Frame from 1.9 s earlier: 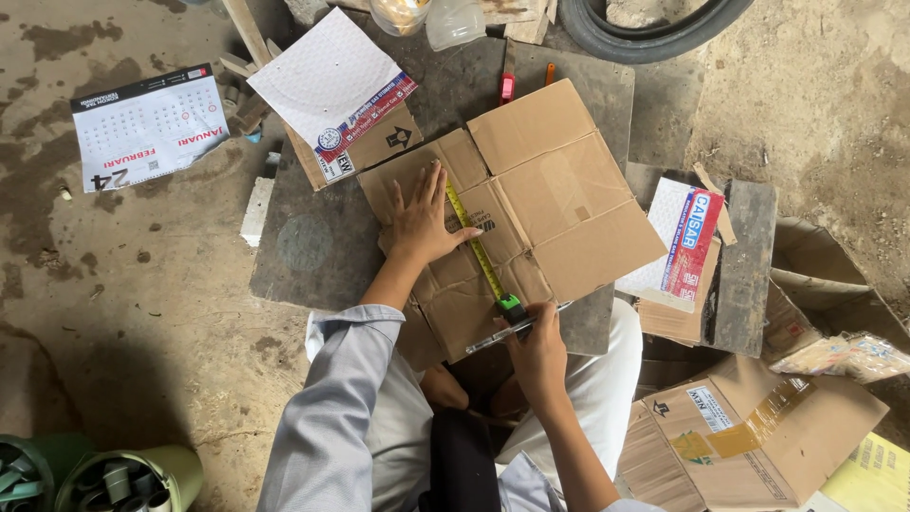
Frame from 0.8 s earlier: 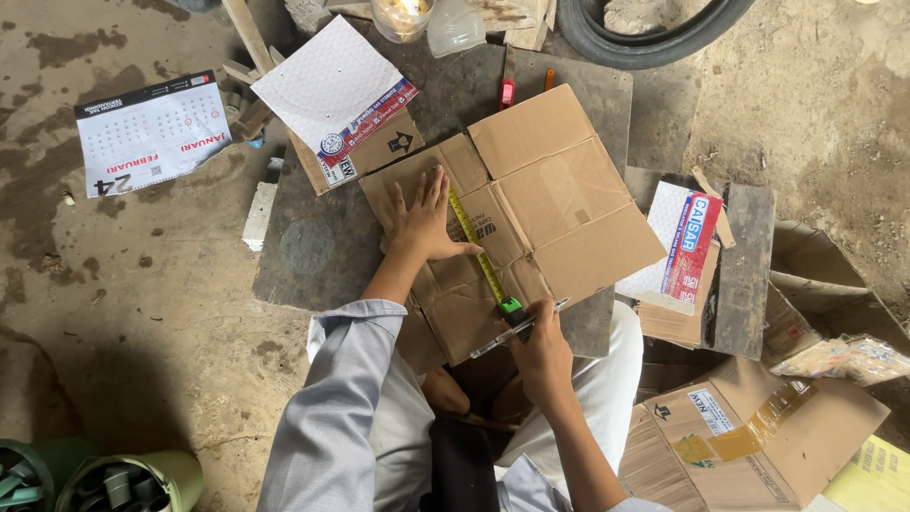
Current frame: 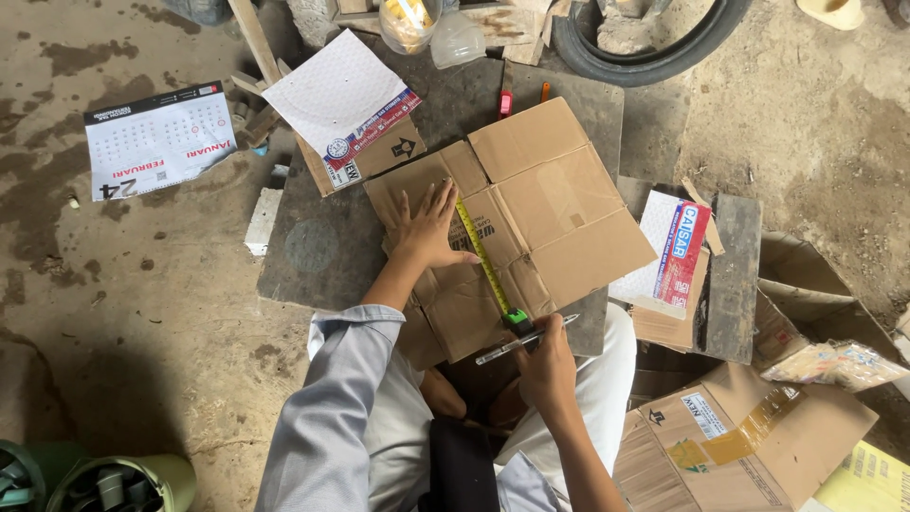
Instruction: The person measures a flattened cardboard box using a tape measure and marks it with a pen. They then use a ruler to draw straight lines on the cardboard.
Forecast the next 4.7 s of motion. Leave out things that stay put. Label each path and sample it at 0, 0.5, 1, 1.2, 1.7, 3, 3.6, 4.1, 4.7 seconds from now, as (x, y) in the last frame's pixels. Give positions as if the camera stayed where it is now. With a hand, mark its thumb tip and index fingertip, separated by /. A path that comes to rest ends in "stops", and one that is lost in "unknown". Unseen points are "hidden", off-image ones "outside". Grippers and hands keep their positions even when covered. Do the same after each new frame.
green and black tape measure with yellow blade: (519, 321) (523, 323) (518, 315) (511, 305) (511, 304) (520, 325) (519, 324) (525, 322) (523, 330)
silver-white pen: (525, 340) (528, 343) (525, 335) (516, 324) (516, 323) (524, 344) (524, 344) (530, 342) (530, 350)
left hand: (483, 260)/(456, 188) (479, 262)/(456, 191) (475, 236)/(452, 187) (470, 220)/(448, 179) (475, 218)/(449, 177) (483, 244)/(456, 188) (484, 259)/(457, 194) (480, 262)/(456, 195) (436, 227)/(445, 176)
right hand: (505, 337)/(539, 326) (511, 341)/(541, 327) (505, 331)/(537, 320) (499, 322)/(529, 308) (498, 325)/(528, 310) (508, 340)/(538, 333) stops

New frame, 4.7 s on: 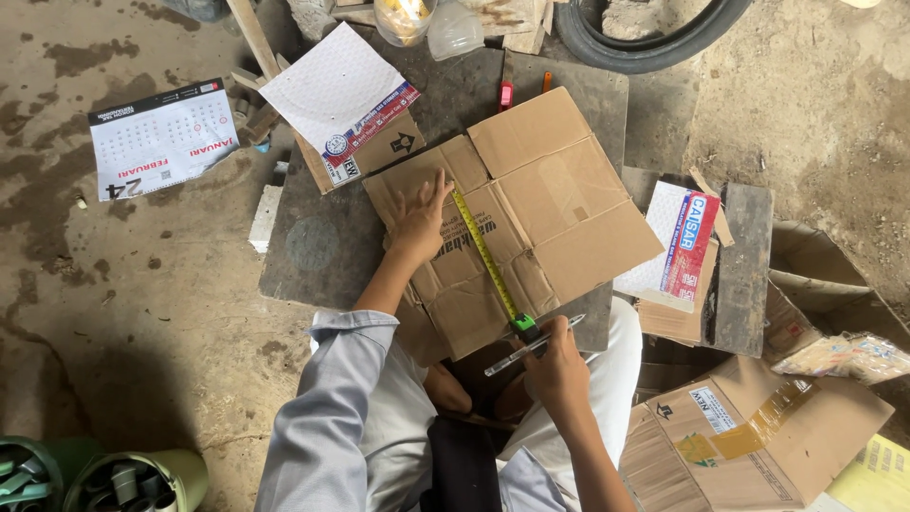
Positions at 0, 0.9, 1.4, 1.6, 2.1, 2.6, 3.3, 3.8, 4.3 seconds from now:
silver-white pen: (532, 347) (535, 346) (529, 337) (529, 337) (527, 338) (531, 334) (555, 263) stops
left hand: (436, 224)/(444, 172) (479, 230)/(456, 194) (449, 217)/(455, 187) (493, 231)/(453, 189) (496, 264)/(454, 191) stops
right hand: (514, 346)/(544, 332) (517, 343)/(548, 332) (510, 334)/(541, 324) (510, 334)/(542, 325) (510, 333)/(541, 324) (517, 329)/(540, 315) (510, 271)/(518, 266) stops

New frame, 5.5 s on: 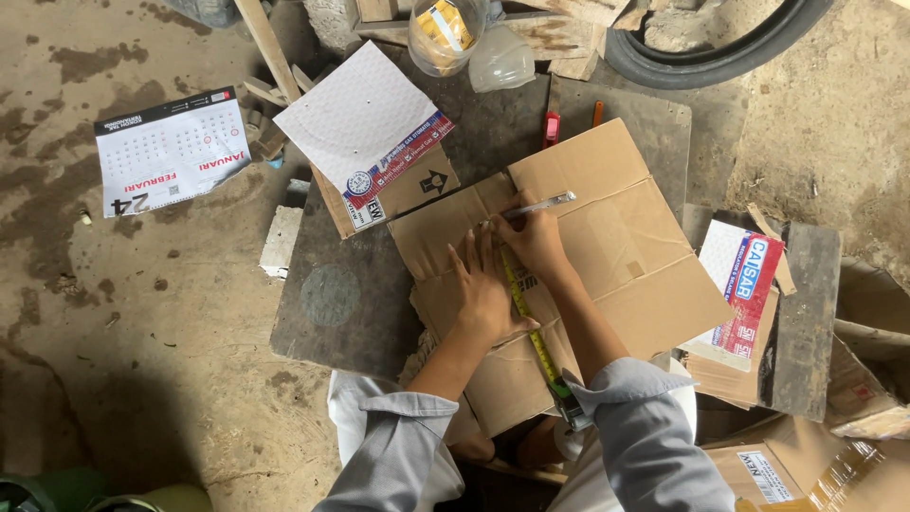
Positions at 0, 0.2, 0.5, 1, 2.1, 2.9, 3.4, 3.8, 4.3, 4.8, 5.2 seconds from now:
green and black tape measure with yellow blade: (567, 401) (567, 401) (567, 401) (550, 416) (514, 429) stops
silver-white pen: (536, 208) (537, 208) (619, 352) (572, 460) (548, 471) (551, 365) (552, 369) (549, 368) (537, 262) (484, 224) (483, 229)
left hand: (537, 330)/(495, 240) (537, 331)/(495, 242) (536, 328)/(492, 243) (518, 297)/(474, 241) (466, 292)/(437, 250) (473, 309)/(436, 257) (483, 341)/(436, 258) stops
right hand: (494, 220)/(505, 209) (496, 220)/(505, 208) (569, 317)/(581, 295) (542, 425)/(565, 403) (531, 436)/(529, 406) (497, 368)/(507, 364) (501, 367)/(512, 370) (500, 366)/(513, 368) (477, 268)/(485, 270) (439, 235)/(453, 236) (440, 236)/(453, 234)

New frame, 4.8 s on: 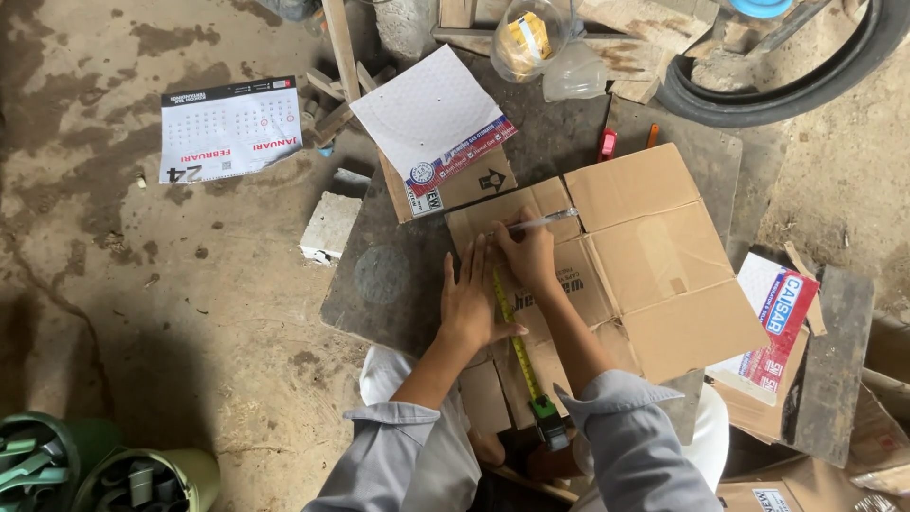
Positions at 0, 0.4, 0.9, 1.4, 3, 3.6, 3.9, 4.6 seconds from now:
flattened brown cardboard box: (597, 284) (597, 284) (597, 284) (597, 284) (527, 317) hidden hidden (515, 302)
green and black tape measure with yellow blade: (547, 418) (547, 418) (547, 418) (558, 418) (697, 358) (694, 239) stops
silver-white pen: (539, 222) (537, 226) (624, 304) (559, 479) (715, 387) (627, 207) (625, 193) (628, 193)
thin orange ruler strip: (653, 135) (653, 135) (653, 135) (653, 135) (653, 135) (653, 135) (659, 159) (638, 160)
left hand: (528, 333)/(492, 248) (528, 333)/(492, 250) (529, 338)/(491, 252) (518, 317)/(468, 266) (490, 413)/(456, 399) unknown
right hand: (495, 227)/(507, 229) (496, 227)/(508, 228) (590, 270)/(579, 268) (551, 439)/(578, 421) (693, 366)/(717, 362) (638, 205)/(650, 192) (631, 198)/(650, 193) (634, 198)/(654, 191)

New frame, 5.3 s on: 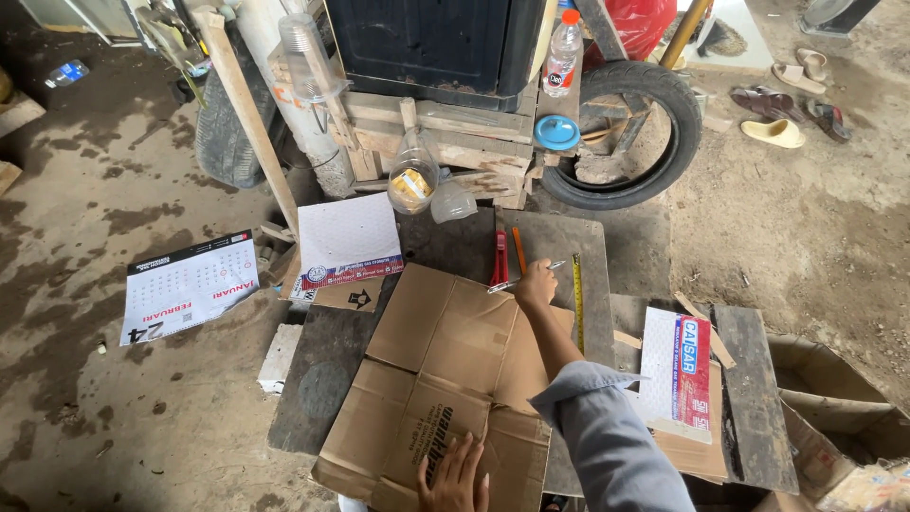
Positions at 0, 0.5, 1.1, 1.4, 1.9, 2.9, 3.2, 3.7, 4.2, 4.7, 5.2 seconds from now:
flattened brown cardboard box: (445, 387) (445, 387) (450, 402) (459, 406) (468, 402) (472, 376) stops
silver-white pen: (525, 277) (529, 268) (574, 268) (528, 414) (553, 419) (593, 308) (646, 441) outside outside outside outside
thin orange ruler strip: (519, 252) (528, 249) (576, 282) (529, 477) (532, 488) (520, 417) (517, 432) (530, 443) (534, 452) (530, 446) (529, 441)
left hand: (489, 474)/(481, 443) (488, 467)/(483, 442) outside/(487, 488) outside (488, 492)/(506, 455) (518, 433)/(511, 416) (507, 428)/(506, 423) (526, 431)/(515, 407) (525, 463)/(523, 418) (520, 427)/(521, 394) (530, 430)/(530, 389)
right hand: (525, 285)/(538, 270) (537, 274)/(543, 268) (573, 273)/(597, 275) (536, 423)/(551, 419) (550, 439)/(567, 416) (592, 306)/(604, 293) (633, 388)/(607, 399) (572, 488)/(582, 486) outside outside outside

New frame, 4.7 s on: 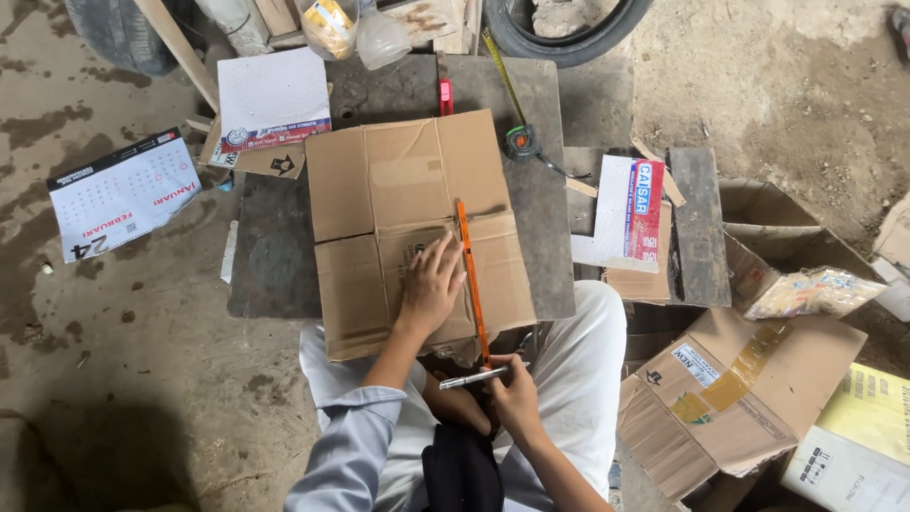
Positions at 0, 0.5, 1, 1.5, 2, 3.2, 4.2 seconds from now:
silver-white pen: (482, 375) (484, 375) (482, 372) (481, 375) (629, 291) (480, 364) (477, 362)
thin orange ruler strip: (475, 292) (475, 287) (474, 284) (477, 283) (556, 263) (474, 279) (471, 282)
left hand: (464, 274)/(462, 243) (473, 275)/(471, 238) (476, 280)/(471, 238) (474, 273)/(468, 231) (507, 293)/(511, 256) (458, 279)/(450, 257) (480, 279)/(471, 234)
right hand: (486, 370)/(489, 364) (487, 367)/(490, 366) (484, 366)/(489, 362) (490, 375)/(499, 362) (625, 290)/(608, 291) (490, 353)/(491, 356) (486, 353)/(489, 356)

